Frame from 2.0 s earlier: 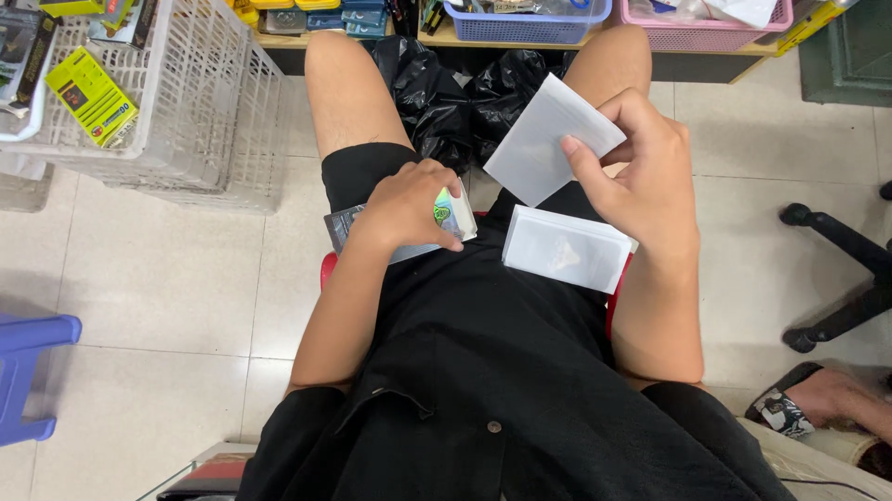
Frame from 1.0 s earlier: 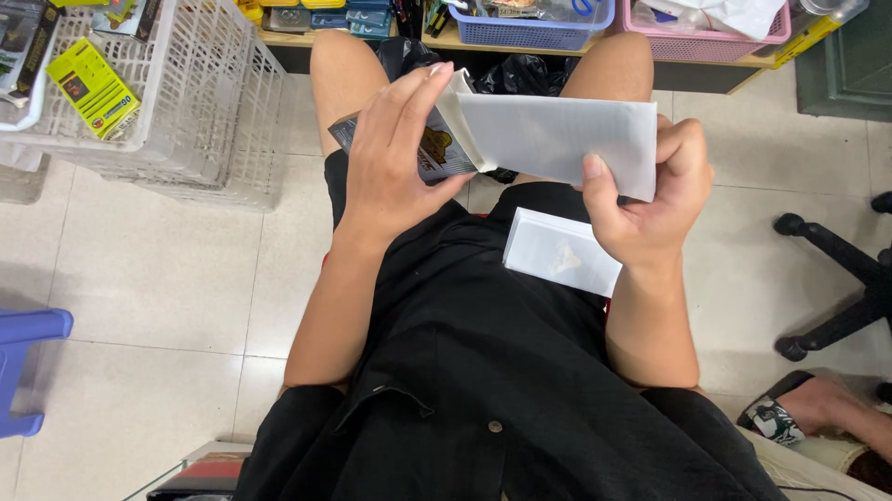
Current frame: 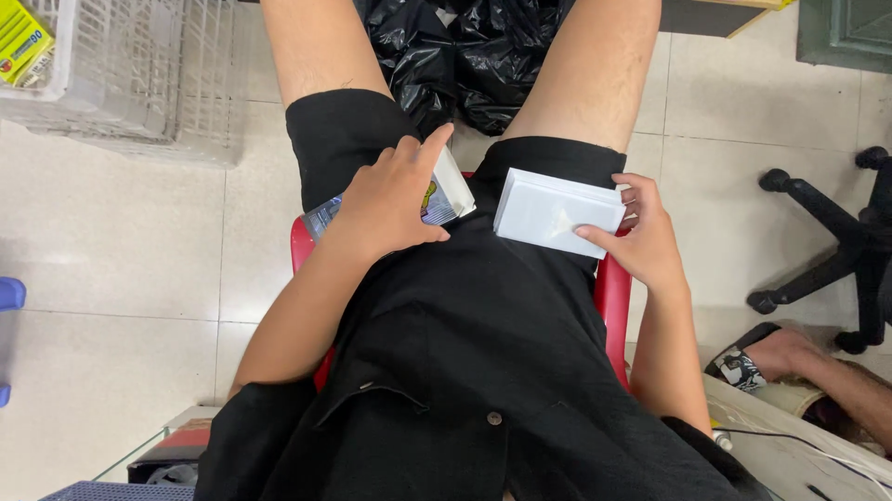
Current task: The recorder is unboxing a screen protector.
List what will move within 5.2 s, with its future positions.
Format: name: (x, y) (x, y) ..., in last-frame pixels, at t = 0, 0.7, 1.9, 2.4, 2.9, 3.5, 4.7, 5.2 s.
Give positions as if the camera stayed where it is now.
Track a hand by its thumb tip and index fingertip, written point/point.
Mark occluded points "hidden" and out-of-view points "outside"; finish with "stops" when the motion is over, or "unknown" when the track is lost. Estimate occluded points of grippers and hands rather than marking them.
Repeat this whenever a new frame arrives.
printed screen protector box: (393, 209) (330, 283) stops
translucent white sleeve: (560, 214) (601, 178) (495, 252) (468, 250) (441, 187) (472, 257) (385, 108) (440, 124)
black Super Glass screen protector: hidden hidden hidden hidden (550, 329) (515, 282) (458, 138) (493, 174)
right hand: (580, 232)/(616, 179) (657, 156)/(699, 134) (518, 272)/(546, 242) (525, 237)/(531, 221) (671, 299)/(662, 267) (564, 202)/(557, 187) (434, 306)/(405, 224) (542, 270)/(466, 150)

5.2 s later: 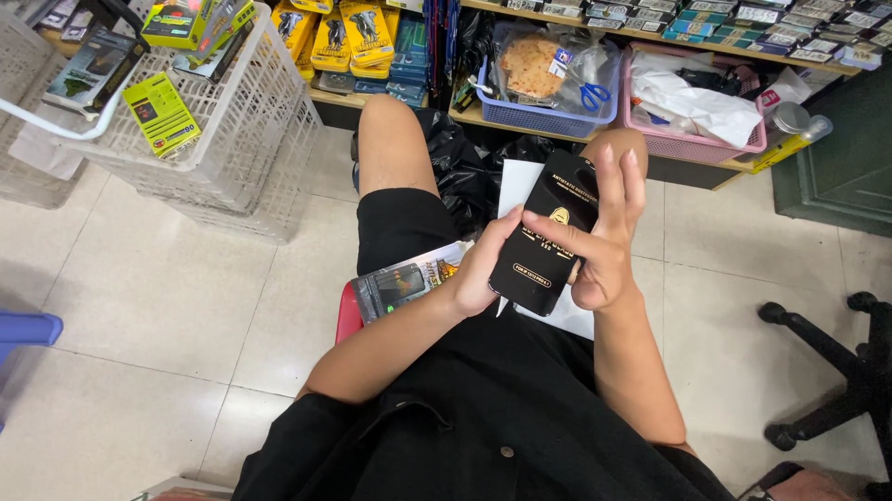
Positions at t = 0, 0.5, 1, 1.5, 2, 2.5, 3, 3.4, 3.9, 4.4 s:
translucent white sleeve: (516, 192) (531, 213) (536, 219) (558, 252) (531, 246) (524, 245) (519, 232) (515, 235) (524, 239) (519, 232)
black Super Glass screen protector: (549, 234) (561, 257) (562, 264) (576, 278) (571, 270) (662, 253) (651, 240) (643, 243) (653, 246) (652, 238)
left hand: (512, 209)/(555, 234) (529, 224)/(582, 261) (531, 231)/(583, 276) (548, 271)/(574, 281) (531, 250)/(541, 228) (534, 258)/(540, 216) (530, 254)/(533, 202) (532, 252)/(534, 199) (536, 257)/(532, 212) (534, 252)/(530, 201)
right hand: (593, 299)/(531, 214) (631, 268)/(566, 191) (641, 252)/(579, 183) (668, 247)/(632, 185) (609, 256)/(624, 242) (747, 265)/(797, 260) (724, 241)/(776, 240) (727, 244)/(775, 243) (730, 257)/(781, 251) (726, 237)/(772, 241)

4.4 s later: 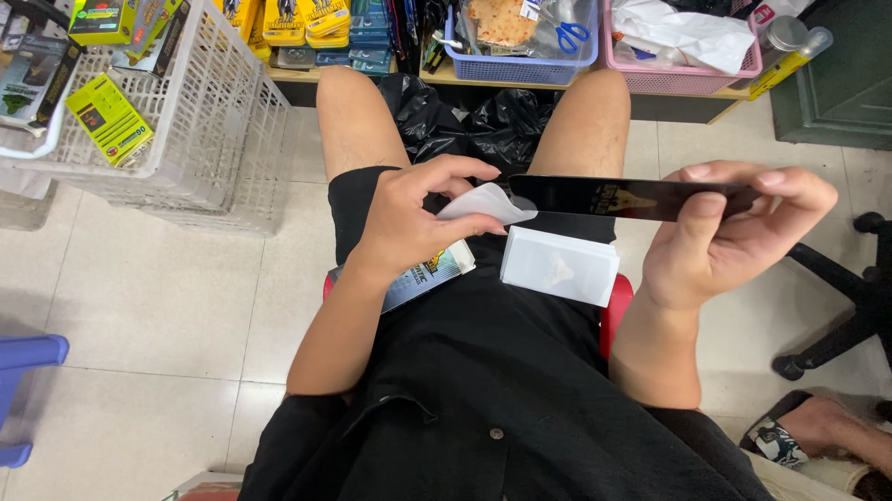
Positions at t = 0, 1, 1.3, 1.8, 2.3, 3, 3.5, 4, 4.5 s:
black Super Glass screen protector: (627, 199) (561, 199) (532, 190) (556, 172) (546, 163) (530, 168) (521, 173) (512, 176) hidden
left hand: (502, 226)/(492, 172) (502, 220)/(488, 200) (495, 212)/(485, 194) (495, 208)/(488, 195) (494, 204)/(487, 192) (494, 206)/(488, 193) (496, 206)/(488, 194) (495, 206)/(488, 193) (495, 208)/(482, 197)
right hand: (706, 191)/(757, 190) (607, 182)/(659, 178) (570, 187)/(598, 170) (579, 194)/(662, 135) (596, 211)/(678, 144) (578, 227)/(715, 155) (547, 223)/(585, 146) (516, 235)/(550, 158) (509, 230)/(530, 167)

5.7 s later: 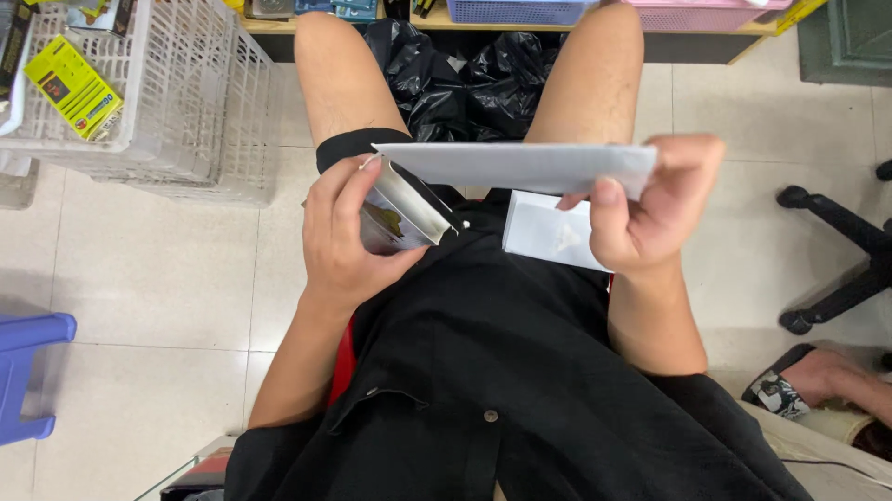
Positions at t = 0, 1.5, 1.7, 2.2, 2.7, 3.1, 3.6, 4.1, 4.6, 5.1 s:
printed screen protector box: (390, 216) (415, 209) (416, 199) (322, 447) stops
translucent white sleeve: (557, 231) (572, 223) (593, 220) (612, 206) (507, 280) (524, 274) (505, 271) (483, 259) (488, 257) (476, 223)
left hand: (429, 232)/(377, 158) (468, 259)/(449, 167) (476, 252)/(452, 171) (491, 243)/(475, 160) (512, 315)/(554, 270) (513, 320)/(543, 255) (498, 322)/(519, 270) (469, 315)/(510, 241) (487, 300)/(519, 231) (472, 261)/(499, 205)
right hand: (597, 168)/(636, 159) (581, 237)/(615, 175) (604, 228)/(642, 180) (651, 188)/(699, 152) (525, 258)/(555, 234) (549, 311)/(547, 271) (527, 263)/(547, 238) (596, 246)/(616, 227) (538, 254)/(538, 246) (566, 240)/(583, 228)

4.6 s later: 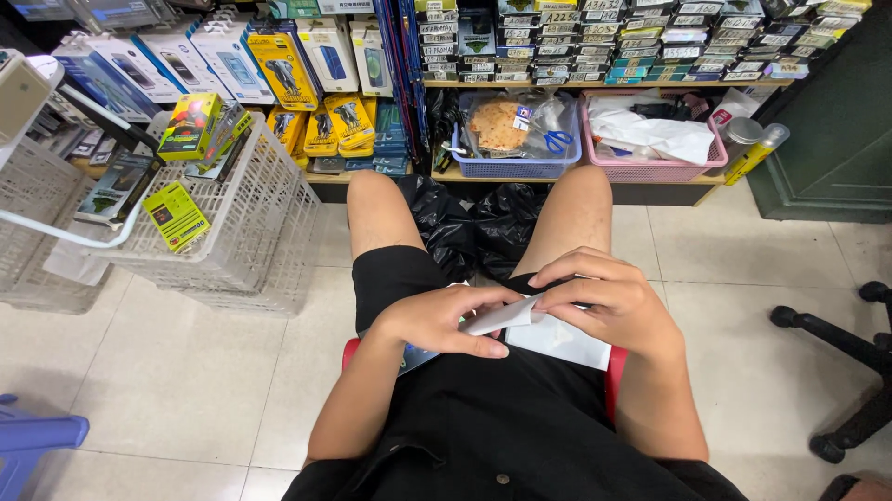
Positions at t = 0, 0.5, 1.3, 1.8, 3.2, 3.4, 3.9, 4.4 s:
translucent white sleeve: (502, 316) (492, 295) (518, 295) (415, 227) (443, 237) (446, 237) (478, 252) (509, 278)
black Super Glass screen protector: hidden (543, 292) (518, 332) (459, 258) (484, 266) (487, 267) (514, 287) (534, 316)
left hand: (502, 358)/(527, 307) (489, 328)/(509, 286) (501, 328)/(553, 295) (436, 261)/(503, 249) (445, 254)/(490, 256) (448, 255)/(491, 254) (478, 269)/(527, 279) (502, 290)/(547, 329)
right hand: (541, 313)/(540, 303) (562, 302)/(574, 291) (562, 289)/(571, 281) (510, 339)/(505, 289) (497, 370)/(460, 311) (512, 361)/(466, 296) (554, 333)/(497, 264) (598, 270)/(548, 198)

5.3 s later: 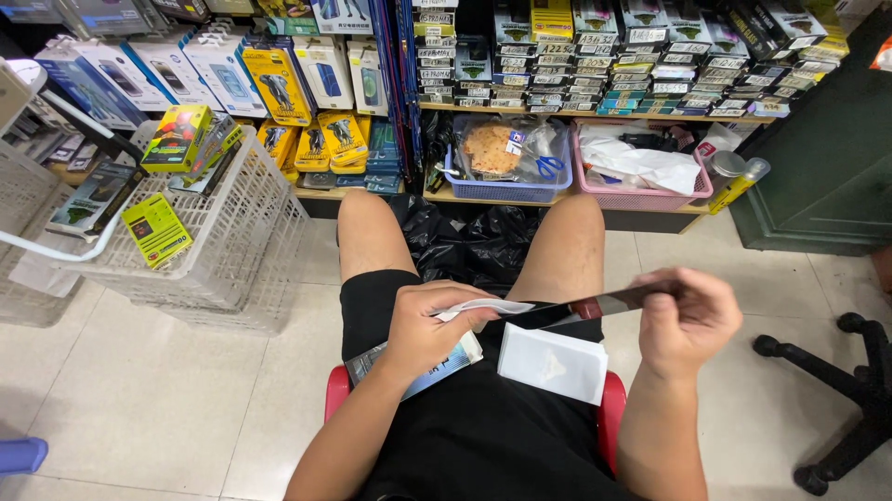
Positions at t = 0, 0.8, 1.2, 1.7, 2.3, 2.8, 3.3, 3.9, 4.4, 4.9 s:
printed screen protector box: (418, 362) (418, 362) (418, 362) (418, 362) (418, 362) (413, 349) (443, 268) (449, 265) (453, 270) (444, 319)
translucent white sleeve: (482, 308) (496, 306) (492, 307) (489, 310) (494, 310) (532, 278) (523, 263) (529, 280) (523, 287) hidden
black Super Glass screen protector: (588, 306) (579, 295) (541, 292) (523, 296) hidden hidden hidden hidden hidden hidden
left hand: (491, 313)/(492, 300) (502, 314)/(500, 303) (500, 314)/(498, 301) (501, 318)/(500, 305) (499, 320)/(496, 305) (454, 374)/(454, 311) (470, 294)/(454, 221) (480, 295)/(462, 217) (487, 307)/(488, 230) (478, 351)/(492, 260)
right hand: (652, 295)/(671, 275) (636, 288)/(668, 278) (579, 295)/(582, 276) (537, 305)/(554, 293) (516, 316)/(515, 281) (577, 262)/(584, 250) (584, 275)/(607, 270) (562, 285)/(584, 270) (546, 298)/(560, 260) (566, 348)/(577, 290)

